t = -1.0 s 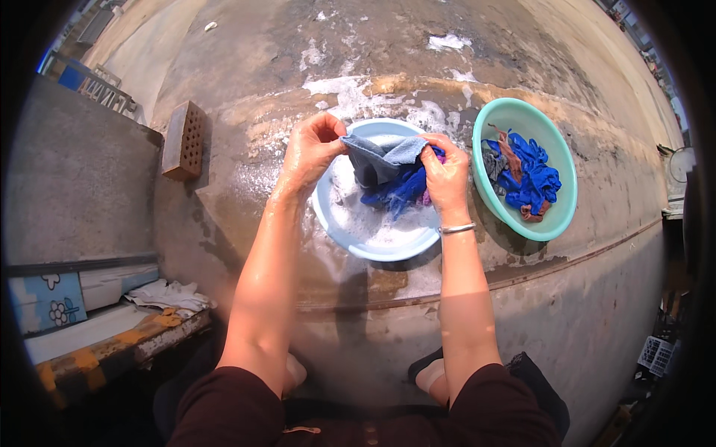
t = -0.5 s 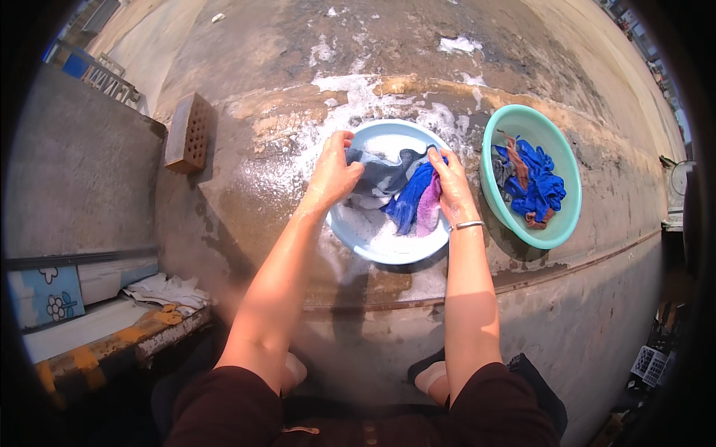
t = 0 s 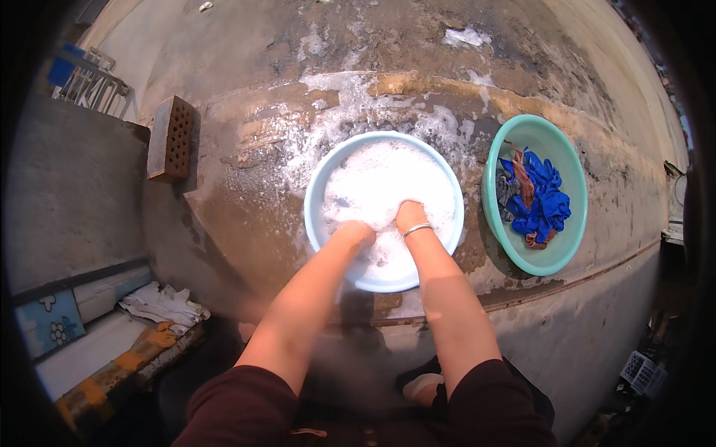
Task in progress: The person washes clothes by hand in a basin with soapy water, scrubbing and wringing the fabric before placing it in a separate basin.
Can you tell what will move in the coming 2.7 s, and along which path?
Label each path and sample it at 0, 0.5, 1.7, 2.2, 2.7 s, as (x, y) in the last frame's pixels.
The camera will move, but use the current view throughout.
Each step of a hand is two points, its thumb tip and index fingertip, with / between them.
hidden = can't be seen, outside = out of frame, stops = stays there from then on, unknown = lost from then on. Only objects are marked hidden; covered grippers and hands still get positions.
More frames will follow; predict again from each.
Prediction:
blue, grey and purple garment: (377, 199) (359, 189) (341, 217) (355, 193) (347, 191)
left hand: (366, 243)/(363, 235) (336, 177)/(379, 189) (349, 186)/(357, 191) (366, 231)/(351, 184) (382, 205)/(358, 192)
right hand: (397, 210)/(397, 213) (358, 207)/(370, 189) (359, 198)/(361, 206) (380, 182)/(406, 177) (384, 185)/(395, 167)

